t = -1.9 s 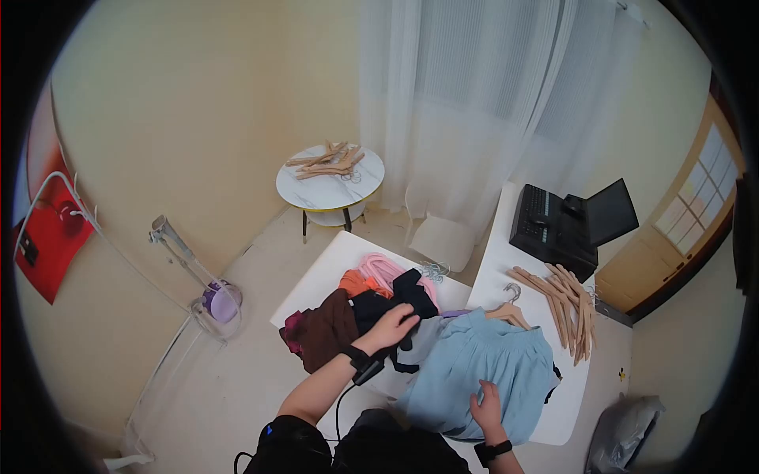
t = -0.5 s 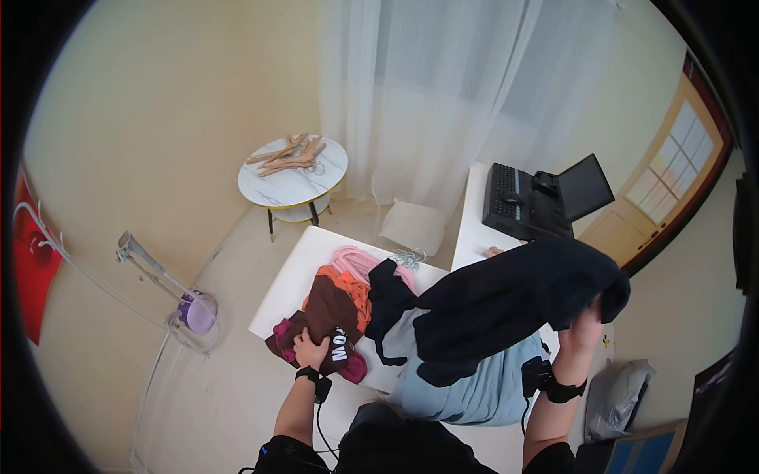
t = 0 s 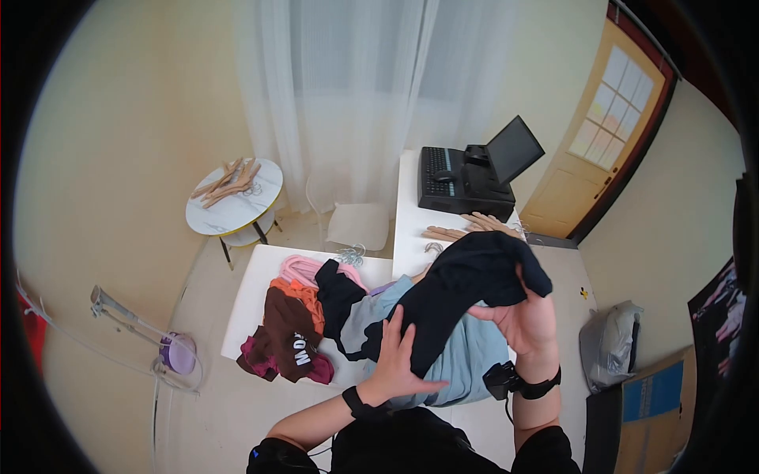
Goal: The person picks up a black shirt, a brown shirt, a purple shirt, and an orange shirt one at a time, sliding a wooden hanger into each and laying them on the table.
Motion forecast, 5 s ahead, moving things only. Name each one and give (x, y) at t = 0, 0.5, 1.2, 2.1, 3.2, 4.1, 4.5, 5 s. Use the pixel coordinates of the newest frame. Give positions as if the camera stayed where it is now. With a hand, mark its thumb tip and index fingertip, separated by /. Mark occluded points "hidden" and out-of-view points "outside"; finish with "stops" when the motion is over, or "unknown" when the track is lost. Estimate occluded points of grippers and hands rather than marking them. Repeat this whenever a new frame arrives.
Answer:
black T-shirt with cartoon print: (457, 288) (487, 301) (425, 336) (403, 326) (446, 321) (446, 326) (425, 338) (454, 341)
wooden hanger: hidden hidden hidden hidden (520, 243) (528, 264) (494, 343) (497, 346)
left hand: (446, 380)/(414, 320) (460, 309)/(459, 309) (402, 310)/(412, 301) (339, 286)/(343, 269) (393, 323)/(391, 316) (400, 321)/(403, 316) (391, 301)/(391, 285) (464, 337)/(474, 302)
right hand: (525, 258)/(493, 242) (562, 274)/(536, 265) (473, 327)/(500, 322) (473, 343)/(476, 332) (510, 263)/(514, 265) (550, 304)/(552, 308) (525, 383)/(532, 382) (487, 392)/(492, 395)

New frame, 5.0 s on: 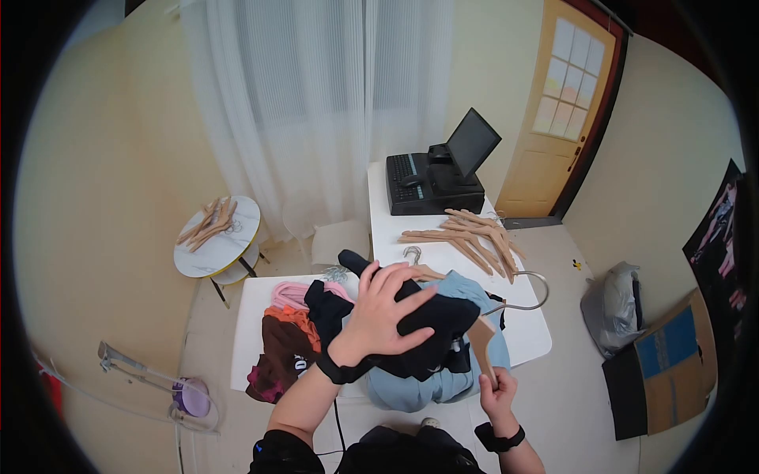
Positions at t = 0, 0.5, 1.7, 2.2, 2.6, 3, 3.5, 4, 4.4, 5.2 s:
black T-shirt with cartoon print: (421, 329) (448, 325) (408, 357) (430, 355) (427, 346) (425, 356) (445, 377) (503, 453) (442, 391) (432, 331)
wooden hanger: (479, 331) (525, 284) (400, 312) (416, 307) (461, 299) (474, 279) (476, 289) (551, 270) (454, 280) (420, 263)
left hand: (431, 324)/(432, 290) (428, 296)/(430, 269) (356, 358)/(347, 346) (377, 351)/(365, 341) (399, 337)/(389, 321) (330, 344)/(302, 306) (376, 345)/(356, 336) (389, 365)/(361, 346) (407, 318)/(393, 315) (397, 280)/(390, 278)
right hand: (479, 375)/(485, 377) (515, 357)/(551, 346) (476, 313)/(486, 317) (475, 327)/(485, 307) (472, 318)/(483, 312) (494, 299)/(508, 296) (527, 328)/(534, 303) (640, 354)/(656, 320) (502, 312)/(502, 302) (449, 270)/(450, 266)

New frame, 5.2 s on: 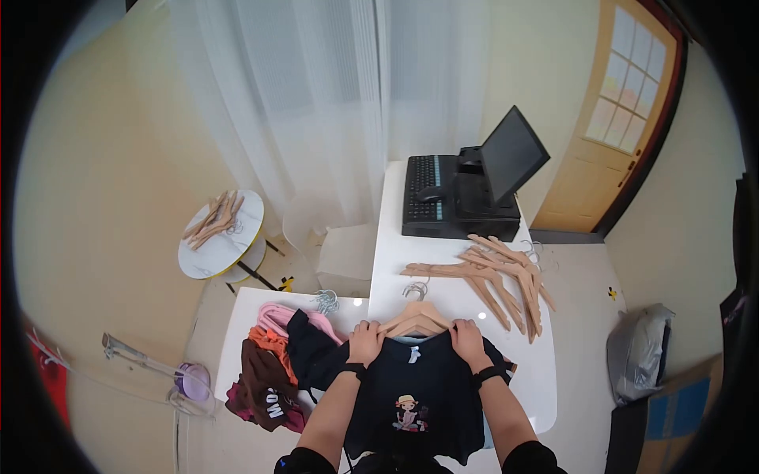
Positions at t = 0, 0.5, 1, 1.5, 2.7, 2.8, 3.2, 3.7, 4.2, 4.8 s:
black T-shirt with cartoon print: (413, 401) (415, 390) (418, 361) stops
brown shirt with white lettering: (266, 383) (266, 383) (260, 380) (276, 386) (214, 341) (224, 336) (268, 367) (285, 452) outside outside
purple-magenta shirt: (240, 399) (240, 399) (240, 399) (235, 408) (209, 373) (222, 370) (261, 358) (262, 363) (256, 370) (256, 370)
left hand: (384, 332)/(377, 327) (340, 358)/(331, 344) (265, 391)/(256, 388) (257, 399)/(243, 381) (179, 337)/(178, 330) (192, 335)/(194, 329) (263, 379)/(250, 360) (257, 389)/(244, 373) outside/(252, 462) outside
right hand: (450, 330)/(454, 323) (445, 371)/(445, 356) (330, 433)/(326, 420) (279, 398)/(287, 390) (221, 351)/(232, 330) (241, 350)/(251, 334) (251, 388)/(272, 359) outside/(326, 468) outside outside

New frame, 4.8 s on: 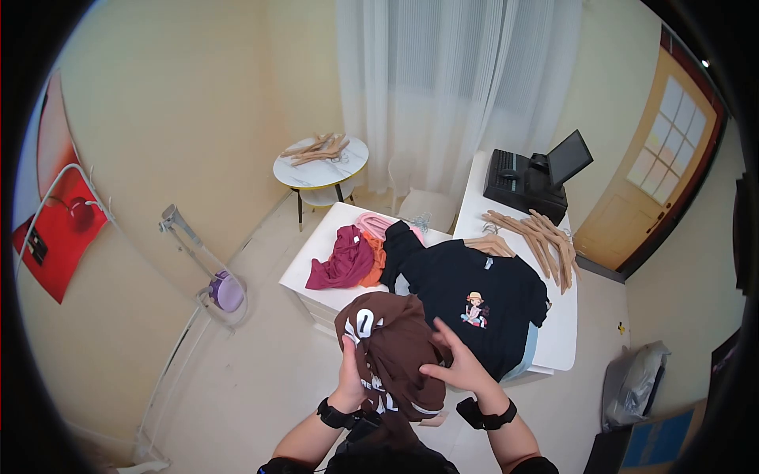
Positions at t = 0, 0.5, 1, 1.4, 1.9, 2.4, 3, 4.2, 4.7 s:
brown shirt with white lettering: (389, 350) (332, 433) outside outside outside outside outside outside outside
left hand: (346, 333)/(376, 320) (289, 438)/(318, 423) (260, 464)/(275, 457) outside/(343, 467) outside outside outside outside outside
right hand: (422, 368)/(431, 329) (377, 450)/(381, 432) outside outside outside outside outside outside outside

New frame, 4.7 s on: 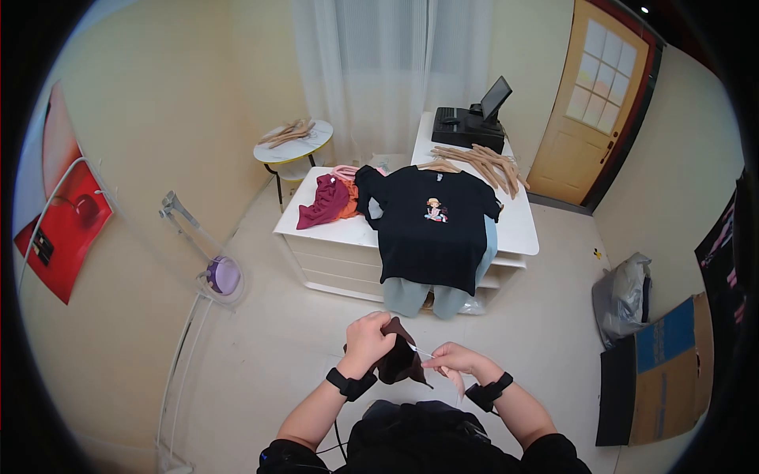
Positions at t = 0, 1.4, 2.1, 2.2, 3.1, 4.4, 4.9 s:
brown shirt with white lettering: (400, 358) (380, 348) (391, 346) (393, 347) (419, 328) (471, 243) (483, 233)
left hand: (389, 332)/(384, 329) (348, 322)/(337, 323) (349, 337)/(358, 332) (348, 340)/(359, 334) (384, 300)/(384, 294) (461, 236)/(463, 229) (466, 230)/(468, 224)
right hand: (423, 363)/(436, 371) (383, 349)/(388, 346) (422, 332)/(420, 337) (426, 334)/(427, 338) (436, 358)/(453, 362) (534, 226)/(534, 228) (523, 188)/(524, 188)

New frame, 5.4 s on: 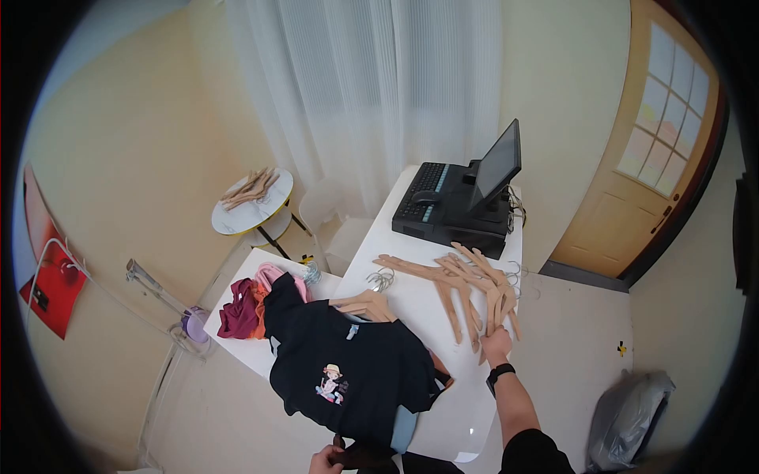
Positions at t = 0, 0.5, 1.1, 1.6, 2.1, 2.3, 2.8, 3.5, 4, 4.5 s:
brown shirt with white lettering: (365, 456) (368, 457) (323, 458) (238, 473) outside outside outside outside outside outside
wooden hanger: (495, 290) (496, 281) (449, 376) outside outside outside outside (230, 470) (219, 470) (226, 472)
left hand: (339, 460)/(342, 452) (343, 458)/(346, 448) (295, 452)/(295, 447) (225, 454)/(226, 443) (212, 469)/(208, 453) outside/(200, 473) outside outside outside outside
right hand: (484, 337)/(496, 333) (484, 322)/(487, 319) (469, 436)/(471, 437) outside outside outside outside outside outside outside

